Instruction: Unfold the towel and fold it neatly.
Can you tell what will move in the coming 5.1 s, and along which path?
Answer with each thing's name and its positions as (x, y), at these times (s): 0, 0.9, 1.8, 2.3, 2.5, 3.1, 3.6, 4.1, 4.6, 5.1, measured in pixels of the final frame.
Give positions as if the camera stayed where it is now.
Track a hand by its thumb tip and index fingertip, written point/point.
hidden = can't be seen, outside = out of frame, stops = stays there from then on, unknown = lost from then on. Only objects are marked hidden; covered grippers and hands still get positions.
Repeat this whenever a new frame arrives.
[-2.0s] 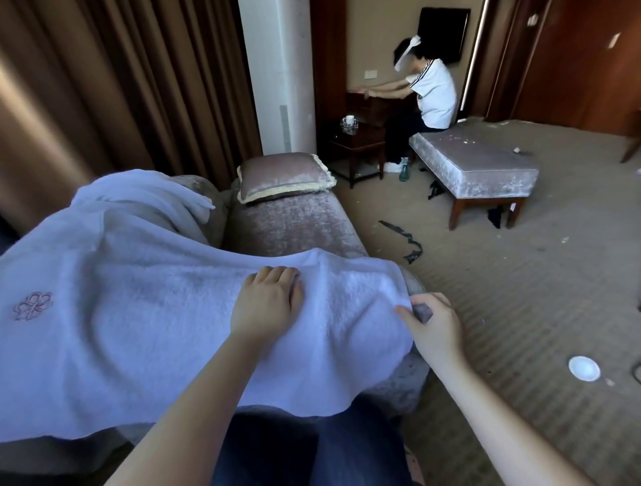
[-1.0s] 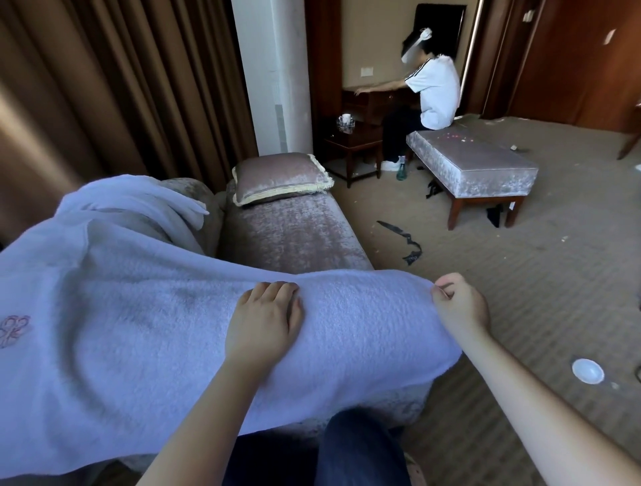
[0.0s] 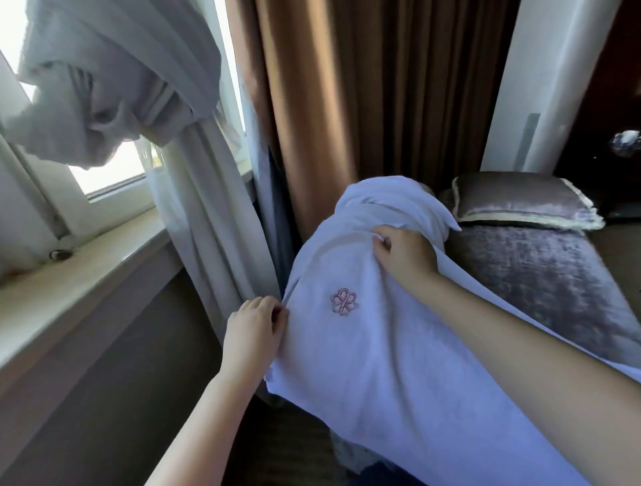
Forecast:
white towel with red flower emblem: (471, 391) (514, 409) (518, 430) (504, 450) (530, 454) (485, 349) (459, 337) (473, 347) (480, 362) (481, 363)
left hand: (284, 310)/(280, 314) (299, 395)/(301, 371) (290, 393)/(303, 359) (245, 353)/(253, 347) (257, 328)/(257, 328) (330, 251)/(324, 252) (301, 267)/(291, 285) (300, 270)/(288, 291) (308, 272)/(300, 265) (282, 284)/(274, 297)
right hand: (379, 237)/(380, 248) (387, 404)/(373, 393) (382, 436)/(378, 439) (354, 429)/(354, 406) (397, 409)/(393, 388) (411, 302)/(440, 316) (398, 293)/(428, 304) (407, 295)/(430, 311) (425, 301)/(438, 311) (438, 307)/(458, 325)

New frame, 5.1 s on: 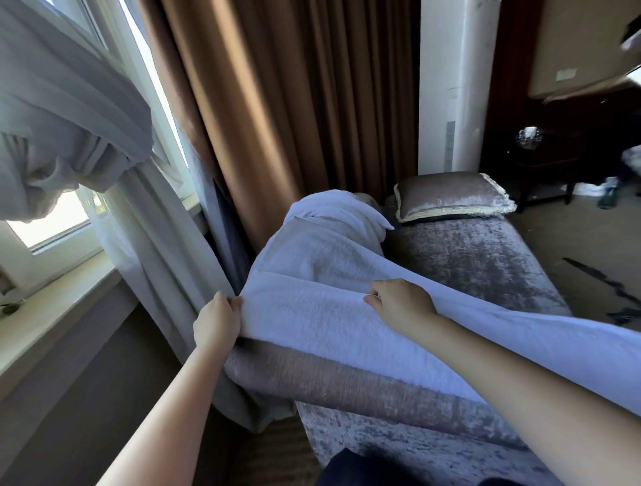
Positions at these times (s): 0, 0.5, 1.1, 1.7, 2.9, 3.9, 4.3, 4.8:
white towel with red flower emblem: (401, 331) (439, 339) (410, 329) (409, 327) (438, 329) (417, 323) (406, 320) (417, 320)
left hand: (232, 297)/(227, 310) (453, 323)/(452, 319) (501, 336)/(503, 339) (500, 316)/(495, 322) (625, 365)/(614, 364) (534, 300)/(524, 302) (507, 351)/(485, 330) (437, 331)/(427, 316)
right hand: (364, 292)/(380, 304) (517, 376)/(508, 358) outside outside outside outside outside outside

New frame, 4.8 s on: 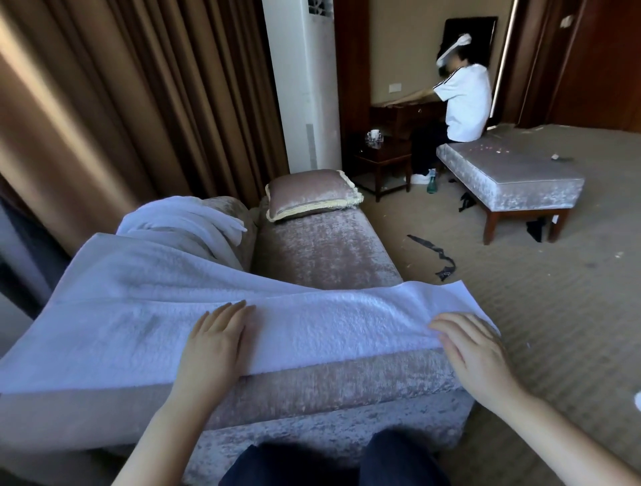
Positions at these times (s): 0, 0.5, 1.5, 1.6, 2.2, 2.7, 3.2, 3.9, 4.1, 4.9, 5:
white towel with red flower emblem: (240, 321) (238, 324) (232, 324) (235, 329) (262, 332) (266, 336) (269, 300) (246, 337) (220, 343) (241, 333) (244, 334)
left hand: (246, 328)/(245, 315) (229, 285)/(234, 293) (275, 366)/(276, 366) (277, 378)/(278, 377) (296, 278)/(300, 267) (300, 280)/(297, 279) (299, 231)/(297, 237) (291, 291)/(284, 292) (280, 334)/(282, 334) (287, 366)/(298, 368) (298, 365)/(300, 367)
right hand: (441, 326)/(430, 322) (395, 278)/(397, 287) (474, 356)/(451, 321) (477, 355)/(452, 325) (382, 233)/(380, 244) (371, 243)/(368, 252) (377, 253)/(374, 250) (499, 277)/(483, 277) (505, 327)/(491, 326) (512, 342)/(496, 343) (508, 344)/(493, 344)

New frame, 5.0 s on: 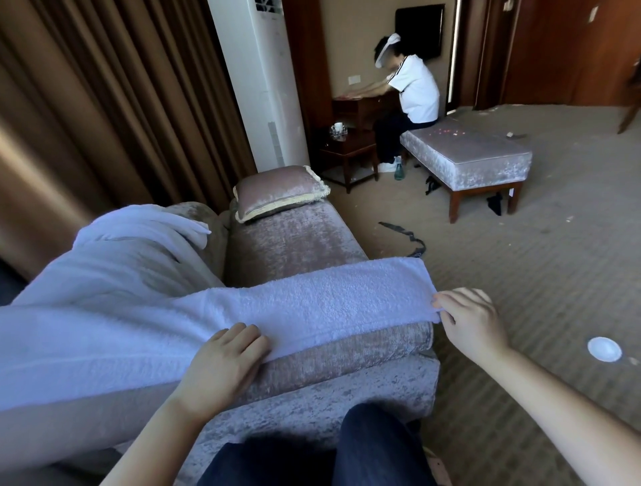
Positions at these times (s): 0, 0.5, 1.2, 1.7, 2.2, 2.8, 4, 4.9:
white towel with red flower emblem: (200, 326) (208, 329) (219, 326) (208, 331) (239, 326) (199, 332) (202, 332) (219, 335)
left hand: (257, 349)/(258, 350) (259, 343)/(263, 342) (312, 288)/(311, 277) (324, 291)/(326, 280) (47, 382)/(50, 355) outside outside (199, 298)/(203, 296)
right hand: (450, 305)/(439, 307) (391, 315)/(386, 304) (375, 278)/(370, 264) (374, 271)/(369, 259) (179, 339)/(185, 329) (125, 355)/(133, 343) (154, 307)/(169, 294) (259, 291)/(260, 288)

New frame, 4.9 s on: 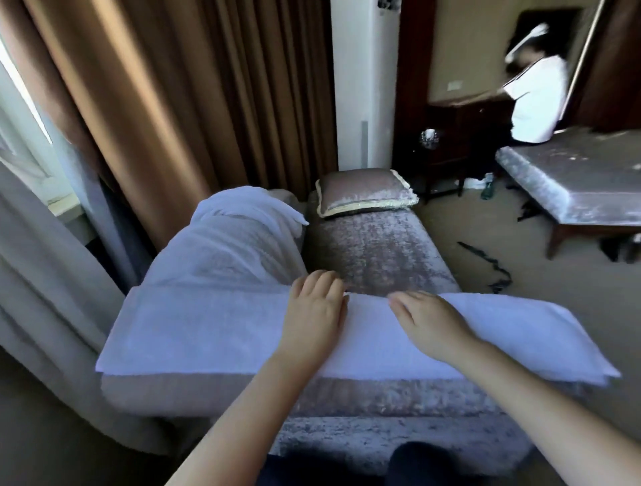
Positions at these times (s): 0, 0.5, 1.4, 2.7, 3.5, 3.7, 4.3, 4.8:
white towel with red flower emblem: (346, 336) (355, 333) (369, 333) (318, 327) (306, 327) (311, 330) (315, 332) (321, 335)
left hand: (339, 296)/(339, 293) (453, 297)/(446, 299) (465, 296)/(471, 295) (309, 294)/(309, 291) (381, 323)/(361, 305) (326, 314)/(321, 296) (144, 336)/(130, 343) (181, 277)/(170, 289)
right hand: (393, 301)/(388, 296) (556, 307)/(533, 297) (601, 299)/(613, 305) (468, 359)/(422, 316) (418, 310)/(421, 281) (387, 305)/(381, 279) (316, 308)/(317, 292) (318, 307)/(314, 277)

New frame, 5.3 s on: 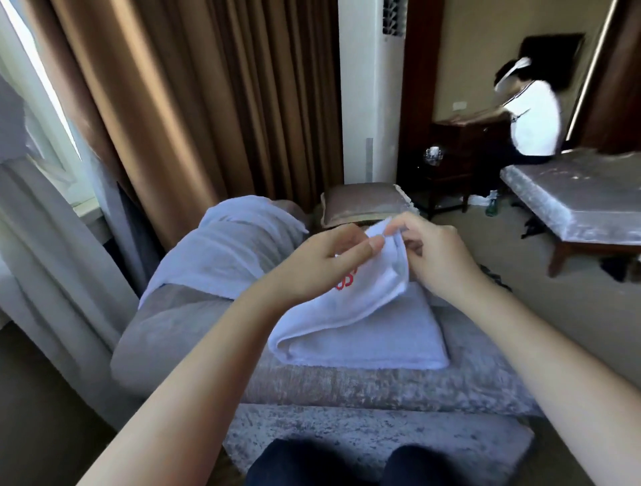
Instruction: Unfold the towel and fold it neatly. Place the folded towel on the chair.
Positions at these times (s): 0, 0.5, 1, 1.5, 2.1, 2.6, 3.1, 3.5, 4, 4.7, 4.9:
white towel with red flower emblem: (356, 311) (371, 321) (367, 323) (368, 318) (376, 317) (369, 319) (368, 336) (440, 369) outside hidden hidden
left hand: (380, 240)/(368, 257) (354, 310)/(341, 296) (351, 316)/(340, 297) (418, 347)/(411, 341) (352, 282)/(341, 268) (327, 291)/(318, 272) (311, 327)/(313, 330) (371, 346)/(370, 347) (608, 454)/(593, 447) unknown
right hand: (399, 247)/(383, 232) (463, 299)/(432, 293) (397, 285)/(389, 279) (429, 288)/(418, 282) (443, 261)/(428, 249) (402, 289)/(405, 272) (427, 329)/(436, 329) (527, 376)/(534, 366) outside unknown

